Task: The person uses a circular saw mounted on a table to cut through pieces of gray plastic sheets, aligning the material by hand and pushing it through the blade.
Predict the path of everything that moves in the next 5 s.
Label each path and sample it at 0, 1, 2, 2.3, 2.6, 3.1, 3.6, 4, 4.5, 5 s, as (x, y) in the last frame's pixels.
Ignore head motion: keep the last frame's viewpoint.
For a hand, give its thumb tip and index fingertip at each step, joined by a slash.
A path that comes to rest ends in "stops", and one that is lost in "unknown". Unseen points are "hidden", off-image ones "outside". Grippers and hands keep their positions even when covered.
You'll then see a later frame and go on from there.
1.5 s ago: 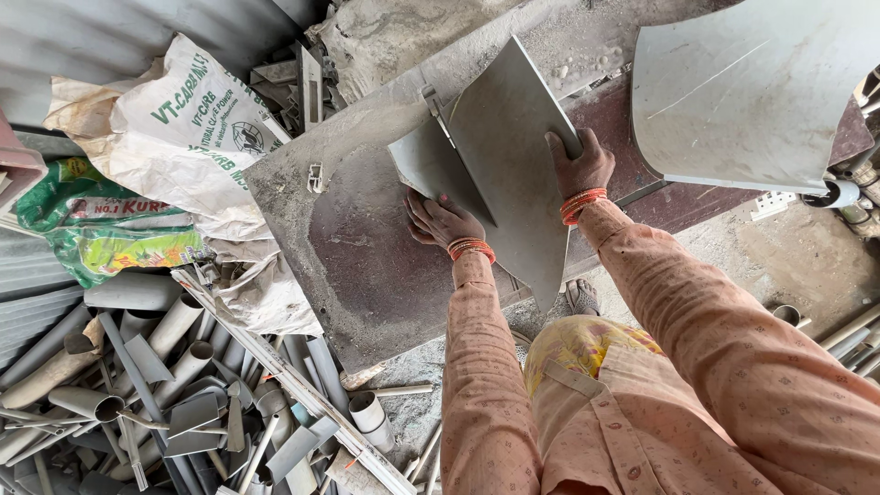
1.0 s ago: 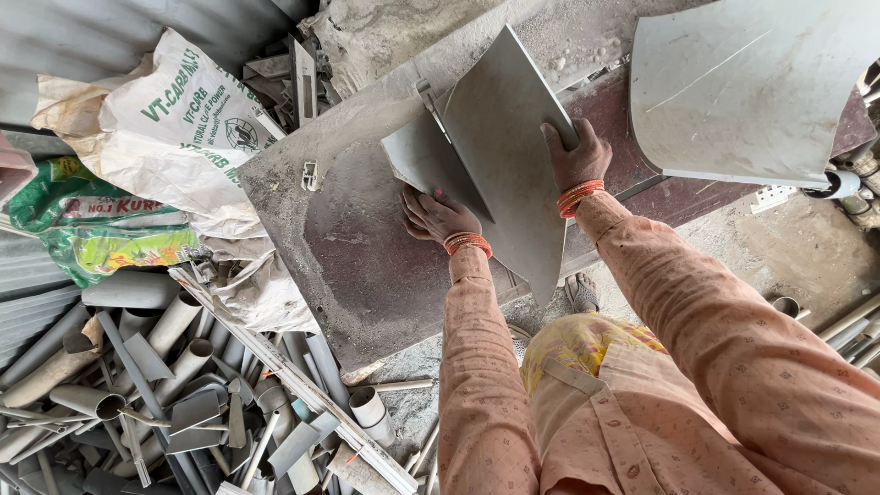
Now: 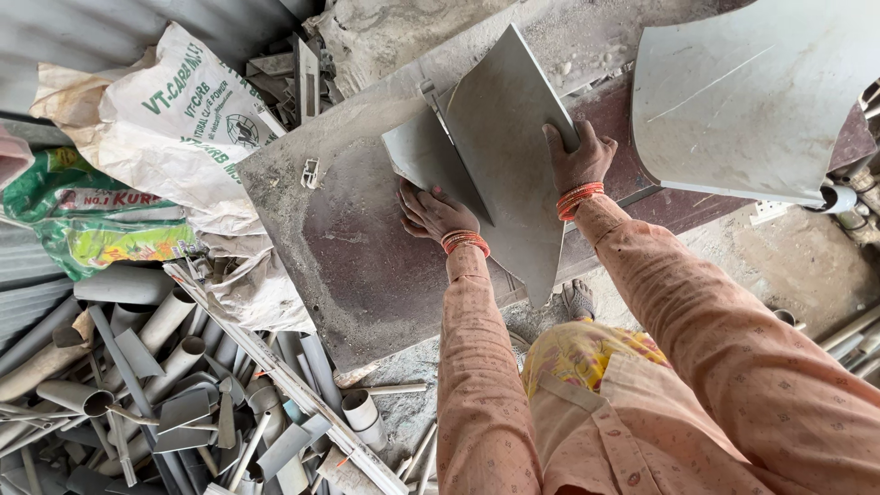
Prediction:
curved gray plastic sheet: (503, 157) (580, 335) (578, 258) (577, 238) (579, 229) (580, 228) stops
left hand: (432, 184)/(430, 188) (519, 425)/(515, 428) (495, 311)/(469, 270) (496, 302)/(468, 262) (499, 296)/(467, 260) (497, 297)/(470, 258) (494, 295)/(469, 256) stops
right hand: (547, 128)/(565, 136) (638, 372)/(633, 353) (589, 310)/(584, 298) (593, 286)/(586, 279) (595, 274)/(596, 278) (595, 276)/(611, 282) (594, 275)/(619, 277) (598, 271)/(598, 275) (596, 266)/(588, 267) (600, 267)/(589, 274)

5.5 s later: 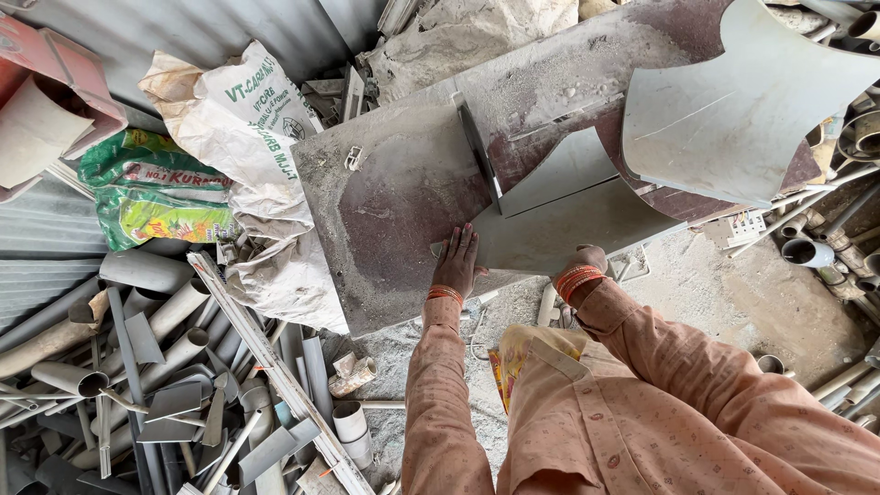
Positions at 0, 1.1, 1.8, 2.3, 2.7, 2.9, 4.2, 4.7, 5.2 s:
curved gray plastic sheet: (572, 214) (570, 208) (567, 204) (564, 199) (564, 198) (563, 197) (553, 194) (553, 192) (550, 187)
right hand: (585, 249)/(578, 255) (584, 241)/(583, 261) (584, 233)/(584, 257) (582, 225)/(582, 252) (583, 224)/(581, 248) (584, 223)/(582, 248) (581, 225)/(573, 239) (582, 226)/(571, 238) (579, 219)/(569, 238)

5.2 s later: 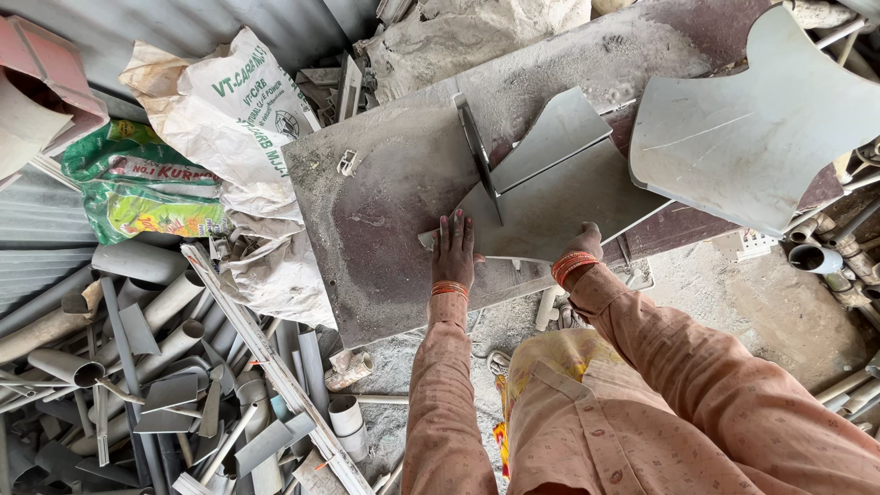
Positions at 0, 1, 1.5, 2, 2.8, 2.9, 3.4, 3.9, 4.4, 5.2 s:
left hand: (484, 258)/(469, 217) (484, 256)/(470, 215) (484, 255)/(469, 214) (484, 253)/(470, 211) (484, 247)/(470, 206) (483, 246)/(469, 204) (481, 245)/(468, 203) stops
right hand: (588, 222)/(577, 240) (589, 223)/(580, 241) (591, 222)/(576, 237) (591, 217)/(576, 234) (590, 213)/(574, 229) (589, 212)/(576, 230) (586, 213)/(576, 231) (588, 212)/(576, 234) (588, 215)/(587, 242) (589, 203)/(602, 214)

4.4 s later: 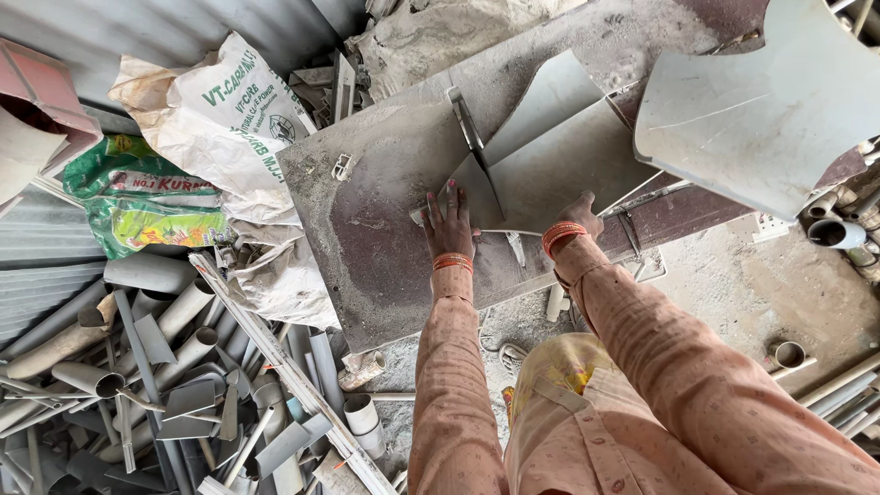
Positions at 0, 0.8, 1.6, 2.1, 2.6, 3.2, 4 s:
curved gray plastic sheet: (553, 161) (546, 162) (546, 161) (553, 154) (557, 154) (554, 150) (580, 192)
left hand: (477, 232)/(463, 187) (476, 230)/(458, 187) (473, 230)/(455, 186) (475, 228)/(458, 181) (475, 227)/(459, 181) (470, 222)/(455, 185) (464, 214)/(447, 188)
right hand: (588, 195)/(589, 221) (588, 181)/(602, 191) (586, 178)/(601, 182) (595, 176)/(601, 181) (598, 178)/(604, 191) (595, 178)/(601, 180) (622, 240)/(634, 217)

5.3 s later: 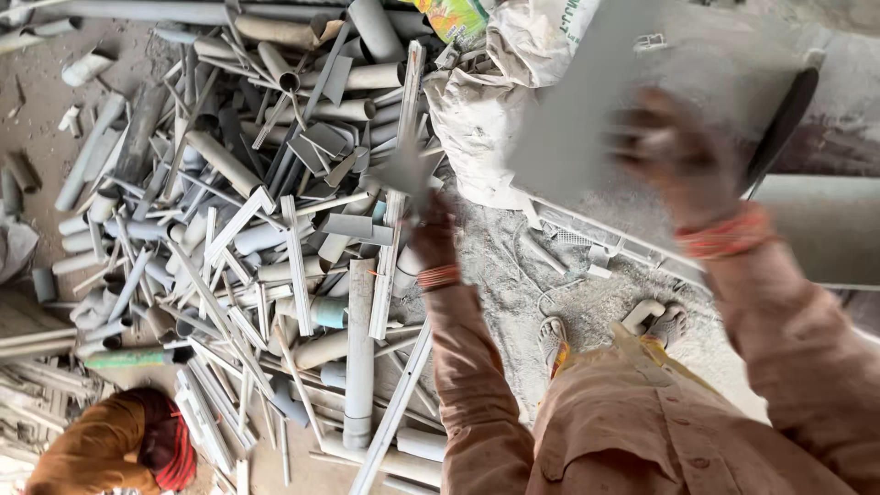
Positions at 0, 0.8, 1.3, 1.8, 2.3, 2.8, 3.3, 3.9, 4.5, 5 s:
curved gray plastic sheet: (818, 231) (765, 243) (667, 297) (661, 275) (668, 270) (669, 268) (670, 267) (669, 263) (666, 258) (668, 251)
left hand: (403, 219)/(422, 199) (424, 233)/(424, 223) (593, 301)/(591, 301) (596, 283)/(589, 302) (598, 275)/(586, 291) (597, 274)/(588, 287) stops
right hand: (635, 139)/(627, 108) (745, 265)/(746, 268) (683, 331)/(687, 315) (682, 302)/(695, 294) (695, 295)/(709, 289) (697, 292)/(709, 286) (697, 292)/(710, 288) (696, 290)/(706, 287) (695, 284)/(703, 284) (696, 278)/(701, 279)

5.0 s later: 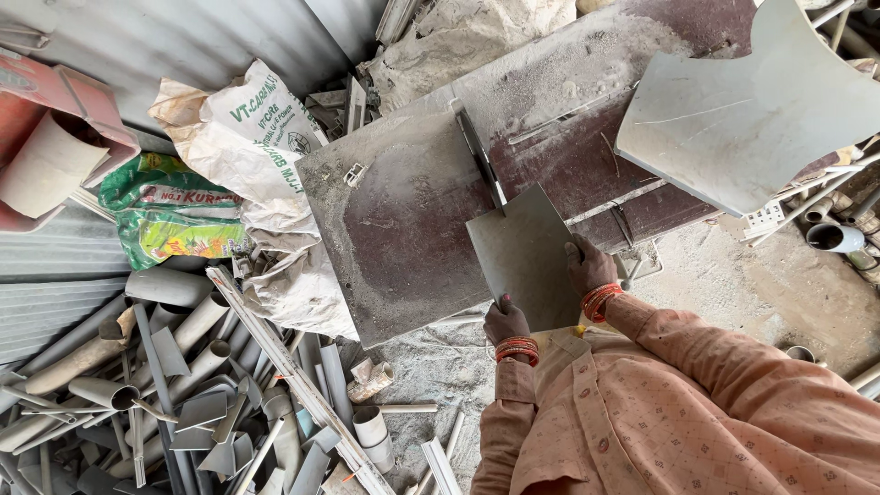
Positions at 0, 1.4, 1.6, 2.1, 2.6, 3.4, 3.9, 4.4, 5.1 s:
curved gray plastic sheet: (527, 258) (523, 252) (522, 253) (522, 251) (519, 254) (517, 245) (515, 239) stops
left hand: (504, 294)/(509, 306) (501, 288)/(503, 296) (500, 287)/(502, 296) (500, 283)/(503, 292) (500, 283)/(476, 275) (492, 253)/(463, 240) (490, 250)/(464, 236) (489, 246)/(462, 233) (480, 239)/(460, 223)
right hand: (568, 243)/(573, 237) (566, 237)/(571, 231) (565, 236)/(570, 232) (565, 235)/(568, 232) (561, 246)/(564, 227) (560, 240)/(558, 221) (559, 238)/(557, 221) (559, 235)/(559, 219) (559, 228)/(564, 217)

